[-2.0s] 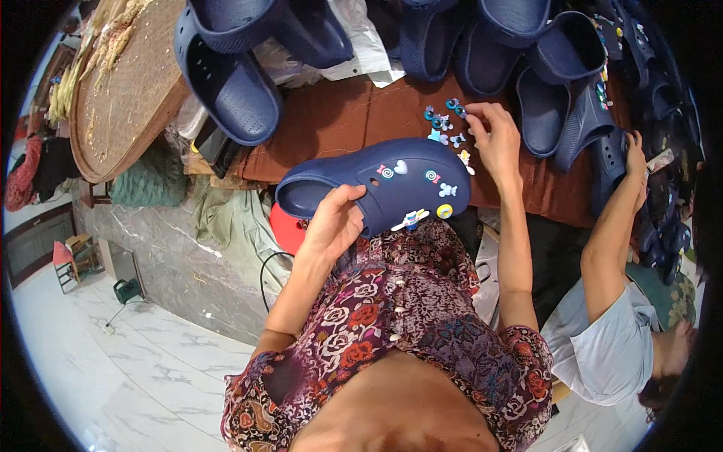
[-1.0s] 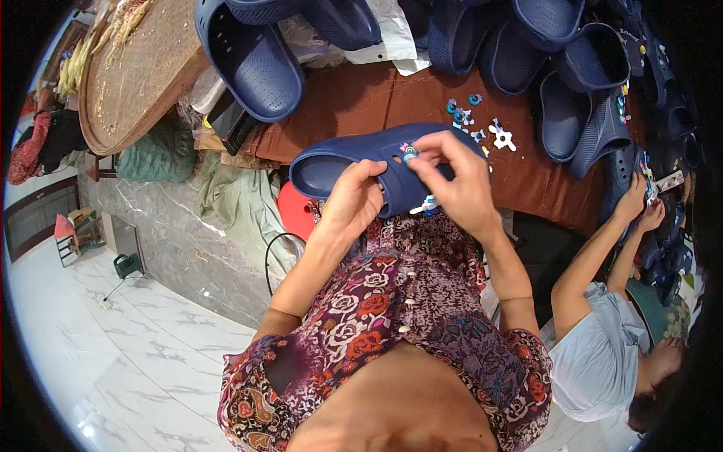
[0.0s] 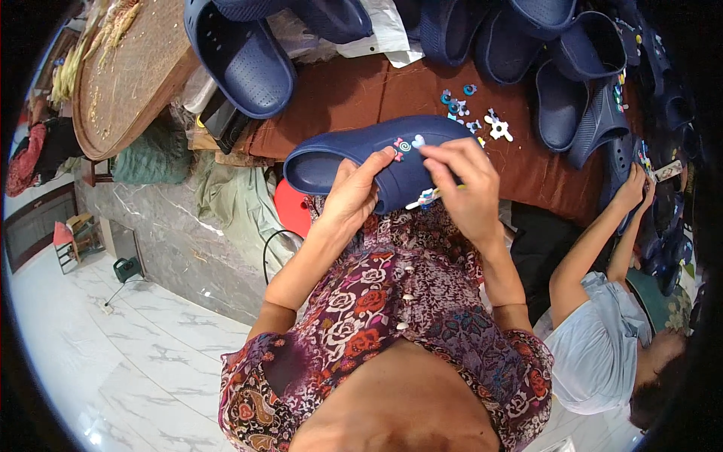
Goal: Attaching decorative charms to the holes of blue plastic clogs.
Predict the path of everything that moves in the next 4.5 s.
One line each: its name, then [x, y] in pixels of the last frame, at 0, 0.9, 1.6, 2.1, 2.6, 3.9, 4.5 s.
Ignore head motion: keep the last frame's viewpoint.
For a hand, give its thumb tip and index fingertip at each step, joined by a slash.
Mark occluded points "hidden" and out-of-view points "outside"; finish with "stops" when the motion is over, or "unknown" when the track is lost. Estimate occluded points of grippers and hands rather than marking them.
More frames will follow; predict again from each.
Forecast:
navy clog with yellow ring charm: [382, 160] [393, 140] [412, 99] [465, 41] outside hidden hidden
navy plastic clog: [249, 8] [249, 8] [249, 8] [249, 8] [249, 8] outside [399, 110]
small pink candy charm: [398, 156] [367, 140] [357, 115] [408, 85] hidden hidden hidden
left hand: [390, 150]/[397, 147] [361, 137]/[374, 130] [356, 126]/[374, 116] [394, 99]/[436, 94] [377, 139]/[382, 123] [256, 1]/outside [362, 216]/[377, 194]
right hand: [432, 164]/[429, 150] [420, 185]/[437, 160] [403, 191]/[429, 157] [433, 168]/[454, 138] [611, 34]/[602, 19] [446, 133]/[451, 110] [466, 127]/[470, 111]

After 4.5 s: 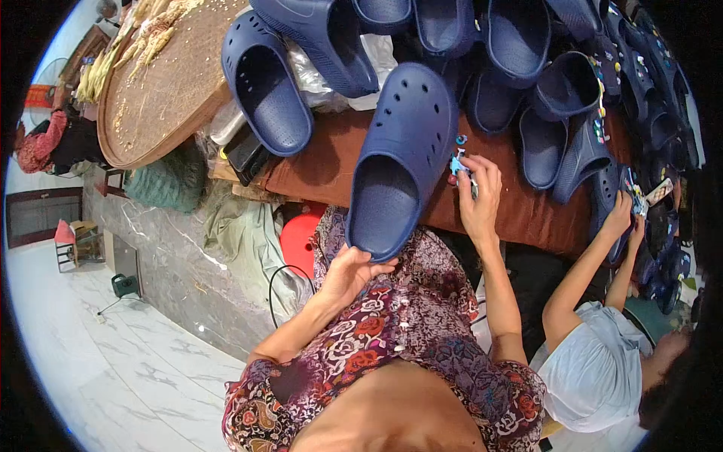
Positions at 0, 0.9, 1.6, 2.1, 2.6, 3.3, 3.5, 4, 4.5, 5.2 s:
navy plastic clog: [401, 158] [386, 178] [389, 174] stops
white long-eared character charm: hidden hidden [476, 184] [482, 181] [432, 154] [448, 148] [454, 146] [416, 164] [410, 164] [410, 163]
left hand: [365, 252]/[380, 234] [357, 251]/[355, 235] [399, 177]/[402, 169] [401, 184]/[402, 176] [400, 178]/[405, 174] [402, 176]/[404, 170] [401, 175]/[404, 172] [399, 173]/[398, 181] [399, 174]/[396, 184] [396, 177]/[397, 188]
right hand: [460, 174]/[464, 159] [463, 198]/[465, 188] [477, 195]/[485, 182] [482, 193]/[489, 184] [440, 164]/[441, 152] [460, 165]/[456, 147] [463, 160]/[461, 146] [424, 175]/[425, 163] [419, 181]/[419, 163] [420, 177]/[412, 163]

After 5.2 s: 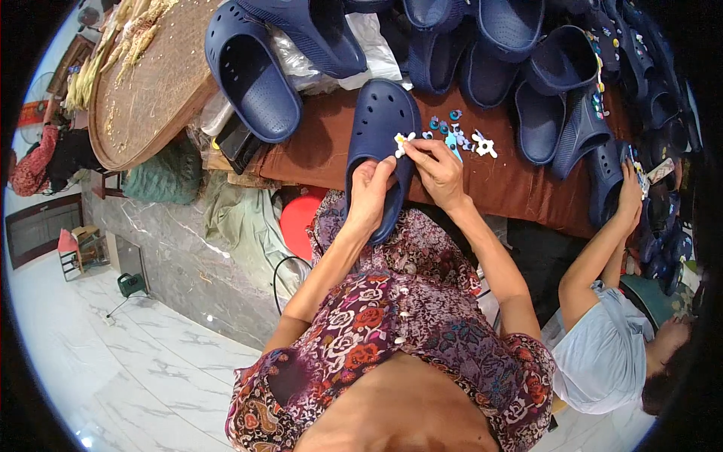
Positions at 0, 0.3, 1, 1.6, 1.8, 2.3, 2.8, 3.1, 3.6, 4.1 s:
navy plastic clog: [382, 153] [382, 153] [379, 156] [379, 155] [382, 156] [379, 156] [380, 157] [380, 160] [381, 160] [377, 167]
white long-eared character charm: [403, 144] [404, 144] [403, 147] [402, 149] [404, 148] [400, 150] [403, 150] [404, 153] [406, 155] [408, 169]
pale blue bear charm: hidden hidden hidden hidden hidden hidden hidden [482, 143] [417, 122] [413, 133]
left hand: [390, 159]/[392, 169] [388, 156]/[393, 164] [394, 159]/[395, 151] [386, 158]/[387, 147] [392, 157]/[390, 144] [390, 158]/[393, 150] [377, 172]/[368, 186] [372, 161]/[381, 146] [372, 131]/[390, 120] [380, 141]/[399, 132]
right hand: [415, 157]/[406, 144] [417, 160]/[410, 143] [413, 153]/[410, 130] [476, 163]/[474, 155] [436, 162]/[434, 145] [416, 164]/[410, 145] [488, 147]/[491, 137] [488, 145]/[490, 137] [424, 124]/[420, 119] [417, 133]/[418, 130]

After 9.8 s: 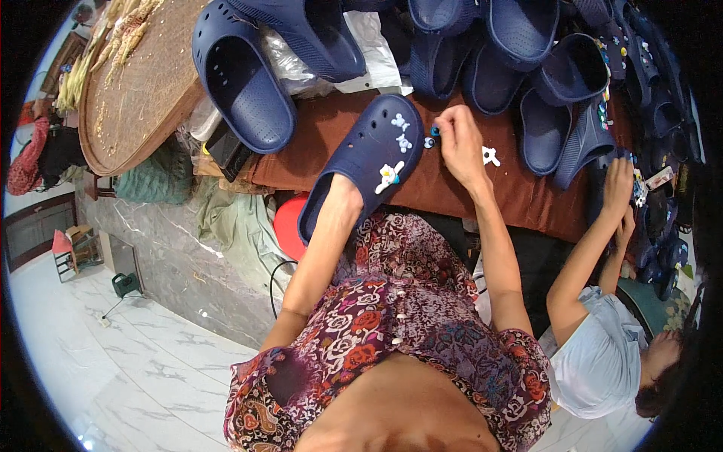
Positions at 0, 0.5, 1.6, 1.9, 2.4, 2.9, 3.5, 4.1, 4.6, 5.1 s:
navy plastic clog: hidden hidden [360, 164] [360, 164] [360, 164] [360, 164] [358, 163] [361, 163] [362, 167] [364, 185]
white long-eared character charm: hidden hidden [386, 166] [386, 166] [386, 166] [386, 166] [387, 168] [389, 169] [389, 177] [389, 200]
pale blue bear charm: hidden hidden [399, 134] [399, 134] [399, 134] [399, 134] [401, 136] [402, 137] [406, 145] [414, 173]
pale blue mouse-shaped charm: hidden hidden [394, 115] [394, 115] [394, 115] [394, 115] [393, 115] [399, 118] [404, 124] [416, 154]
round swirl candy charm: hidden hidden hidden hidden hidden hidden hidden hidden [450, 117] [407, 137]
right hand: [441, 120]/[446, 120] [413, 133]/[416, 124] [412, 96]/[413, 90] [429, 101]/[428, 96] [477, 129]/[478, 122] [457, 123]/[464, 118] [397, 131]/[402, 124] [414, 127]/[419, 122] [450, 122]/[451, 111] [416, 141]/[412, 132]

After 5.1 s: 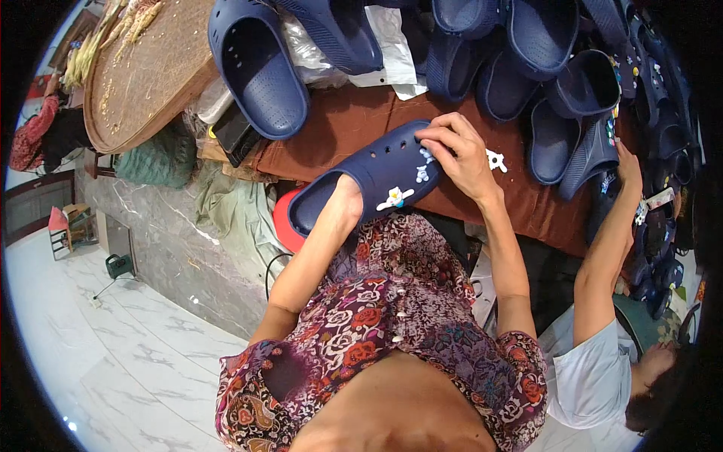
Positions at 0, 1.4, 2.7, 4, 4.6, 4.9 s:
white long-eared character charm: [395, 198] [399, 214] [389, 200] [398, 197] stops
pale blue bear charm: [423, 173] [426, 190] [415, 174] [426, 175] stops
pale blue mouse-shaped charm: [426, 155] [434, 172] [419, 153] hidden [435, 159] hidden
round swirl candy charm: [419, 137] [426, 157] [407, 138] [410, 141] [414, 146] [413, 146]
left hand: [378, 148]/[403, 141] [386, 161]/[407, 158] [355, 165]/[377, 159] [375, 155]/[396, 152] stops
right hand: [428, 142]/[424, 132] [430, 158]/[424, 131] [482, 133]/[479, 126] [422, 148]/[418, 139] [427, 147]/[416, 140] [422, 151]/[416, 143]

